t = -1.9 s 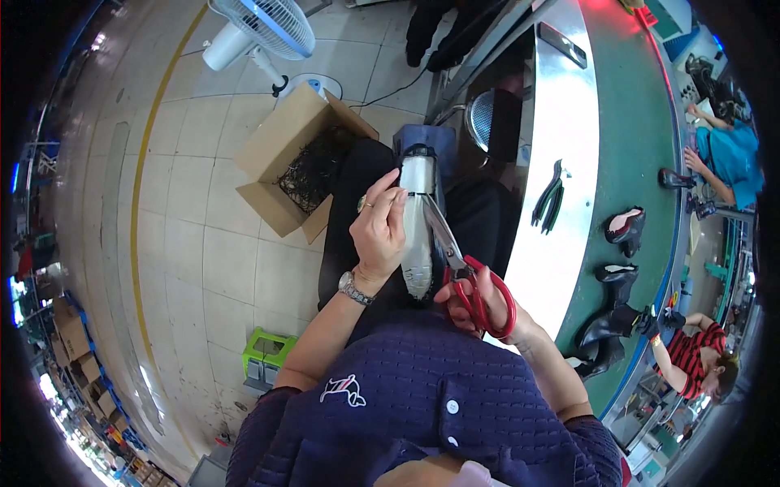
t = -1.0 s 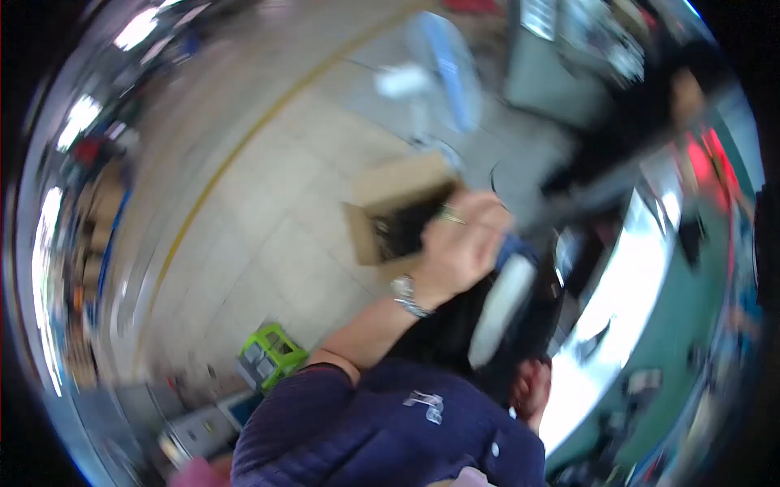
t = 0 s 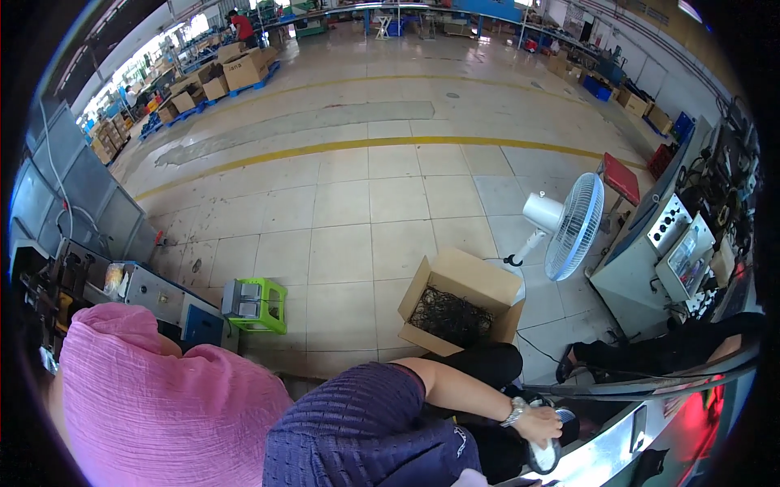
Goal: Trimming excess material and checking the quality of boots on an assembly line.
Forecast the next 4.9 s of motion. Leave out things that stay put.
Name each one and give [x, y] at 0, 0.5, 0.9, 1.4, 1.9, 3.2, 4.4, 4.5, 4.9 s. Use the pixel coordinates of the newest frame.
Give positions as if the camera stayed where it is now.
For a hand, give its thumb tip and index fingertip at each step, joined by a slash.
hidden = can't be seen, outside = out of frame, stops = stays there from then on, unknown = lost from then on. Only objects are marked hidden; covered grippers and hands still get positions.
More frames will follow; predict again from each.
black ankle boot with white insole: [544, 446] [550, 428] [553, 436] [538, 429] [541, 434] [540, 420] [539, 439] [543, 430] [533, 429]
green-handled lasting pliers: [538, 486] [540, 484] [541, 482] [538, 472] [543, 472] [560, 461] [552, 463] [562, 457] [568, 452]
left hand: [539, 449]/[548, 434] [573, 424]/[563, 418] [570, 436]/[565, 429] [532, 453]/[569, 432] [519, 448]/[573, 420] [526, 442]/[554, 429] [538, 456]/[546, 448] [535, 450]/[548, 442] [528, 445]/[545, 435]
right hand: [541, 456]/[545, 454] [539, 467]/[539, 463] [541, 486]/[541, 481] [544, 472]/[549, 460] [533, 473]/[552, 456] [551, 460]/[573, 451] [547, 471]/[570, 459] [547, 466]/[572, 452] [547, 460]/[575, 450]

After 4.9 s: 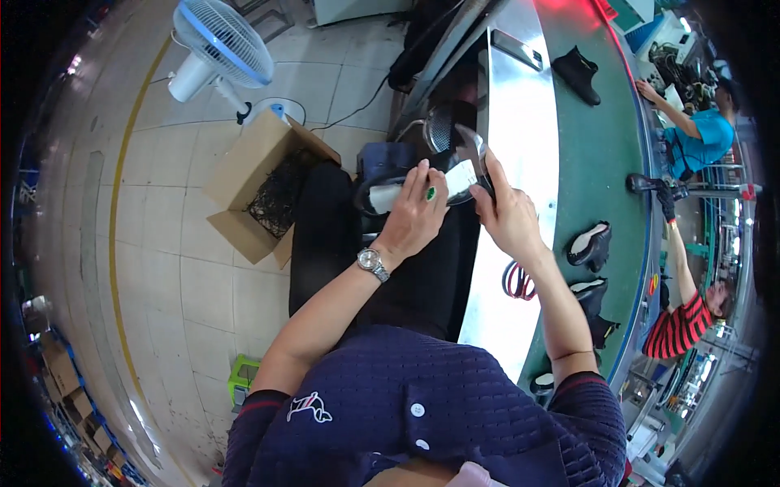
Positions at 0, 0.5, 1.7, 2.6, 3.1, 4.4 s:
black ankle boot with white insole: [420, 191] [427, 189] [421, 188] [416, 197] [349, 228] [371, 247]
green-handled lasting pliers: [479, 168] [471, 182] [436, 180] [459, 148] [412, 251] [380, 190]
left hand: [442, 202]/[439, 177] [426, 205]/[426, 165] [390, 214]/[393, 169] [392, 222]/[369, 146] [324, 232]/[317, 223] [365, 228]/[358, 198]
right hand: [476, 192]/[485, 151] [469, 195]/[477, 157] [434, 207]/[437, 156] [463, 170]/[465, 134] [418, 278]/[408, 230] [399, 215]/[359, 180]

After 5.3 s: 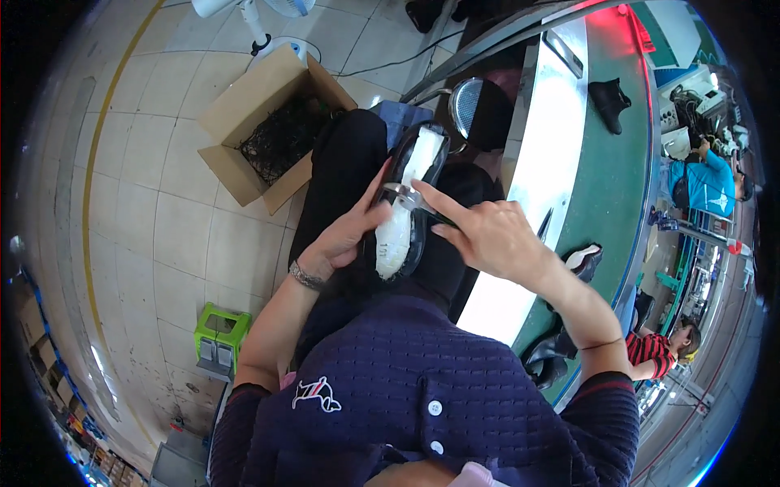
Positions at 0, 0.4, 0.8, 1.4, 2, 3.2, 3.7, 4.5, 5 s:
green-handled lasting pliers: [420, 205] [418, 250] [405, 206] [431, 245] [400, 255] [497, 303] stops
left hand: [389, 203]/[394, 165] [384, 208]/[392, 180] [403, 223]/[391, 183] [410, 243]/[387, 190] [404, 266]/[379, 192] [438, 173]/[463, 128] [406, 182]/[438, 131] [422, 153]/[412, 113] [427, 149]/[417, 114]
right hand: [447, 232]/[420, 184] [456, 257]/[398, 245] [430, 229]/[406, 177] [440, 256]/[406, 213] [426, 271]/[392, 229] [469, 301]/[494, 287] stops

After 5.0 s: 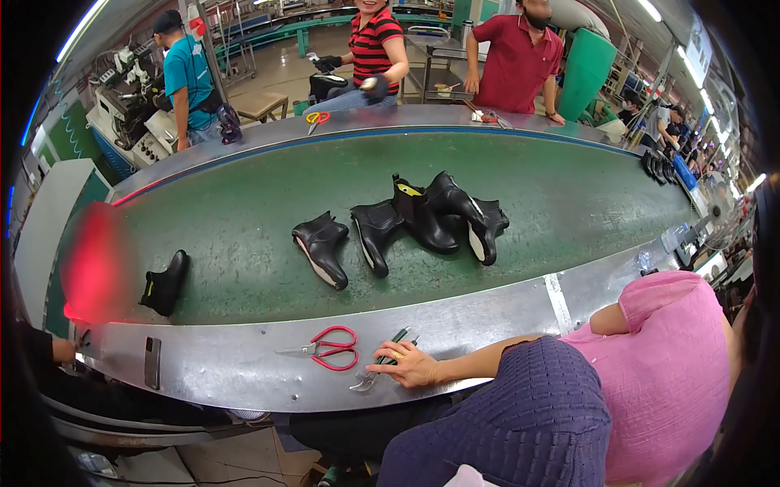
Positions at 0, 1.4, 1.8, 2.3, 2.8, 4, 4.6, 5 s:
black ankle boot with white insole: hidden [292, 440] [256, 415] [275, 397] [289, 396] [275, 405] [294, 408] [279, 254]
left hand: outside [267, 428]/[257, 434] [279, 440]/[269, 439] [336, 411]/[256, 404] [331, 415]/[261, 402] [331, 405]/[245, 408] [313, 421]/[287, 409] [337, 429]/[309, 415]
right hand: [393, 375]/[368, 370] [369, 392]/[357, 377] [379, 387]/[363, 376] [397, 374]/[380, 365] [326, 385]/[294, 358] [299, 422]/[259, 365] [358, 423]/[321, 386] [283, 304]/[292, 265]

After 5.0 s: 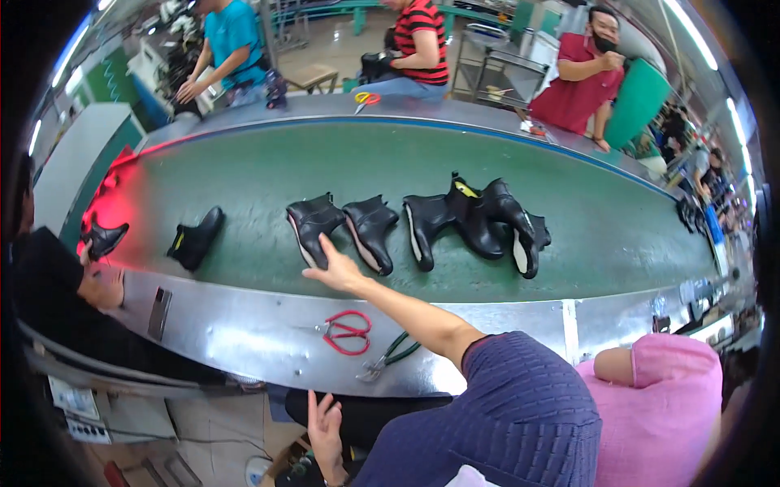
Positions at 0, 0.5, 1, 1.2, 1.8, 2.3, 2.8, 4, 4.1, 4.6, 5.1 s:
black ankle boot with white insole: [313, 226] [341, 220] stops
black ankle boot with white insole: [195, 239] [195, 239] [195, 239] [195, 239] [195, 239] [209, 249] [268, 396] outside outside [322, 473] [321, 476]
red-handled scissors: [340, 331] [338, 325] [354, 322] [351, 311] [324, 321] stops
green-handled lasting pliers: [389, 357] [389, 357] [379, 360] [361, 350] [352, 351] [352, 351] [352, 351] [321, 416] [312, 450] [294, 473] [294, 467]
black zip tie: hidden hidden hidden hidden hidden hidden [330, 420] [304, 480] [300, 478] [300, 466] [302, 469]
left hand: [336, 410]/[311, 391] [365, 403]/[350, 385] [362, 378]/[376, 364] [344, 369]/[359, 351] [299, 351]/[278, 337] [303, 345]/[281, 332] [335, 409]/[252, 377] outside/[303, 476] [302, 486]/[300, 473] [279, 475]/[270, 468] [282, 476]/[270, 469]
right hand: [308, 277]/[324, 239] [356, 352]/[340, 328] [377, 348]/[364, 340] [369, 344]/[359, 335] [228, 281]/[216, 270] [204, 246]/[211, 238] [216, 361]/[238, 361] [327, 418]/[318, 414] [319, 449]/[302, 442] [290, 472]/[280, 458] [307, 463]/[280, 453]

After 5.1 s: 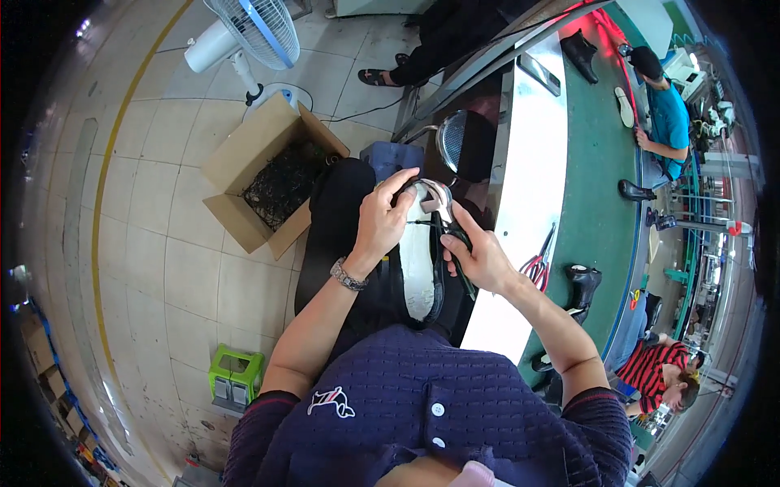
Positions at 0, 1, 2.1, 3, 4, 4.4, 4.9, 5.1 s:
black ankle boot with white insole: [419, 252] [414, 245] [398, 250] [406, 256] [414, 248] stops
red-handled scissors: [537, 265] [537, 265] [537, 265] [522, 292] [454, 302] [517, 287] [533, 299] [533, 299]
green-handled lasting pliers: [448, 228] [443, 194] [502, 190] [520, 227] stops
left hand: [411, 192]/[414, 173] [403, 188]/[404, 170] [403, 194]/[411, 171] [403, 217]/[398, 213] [338, 231]/[348, 219] [396, 223]/[404, 201] [393, 229]/[396, 223] [391, 214]/[387, 215]
right hand: [445, 241]/[447, 201] [447, 217]/[439, 169] [485, 209]/[506, 177] [511, 309]/[496, 292] [443, 300]/[422, 319] [506, 291]/[512, 293] [462, 291]/[480, 268] [409, 300]/[440, 252]

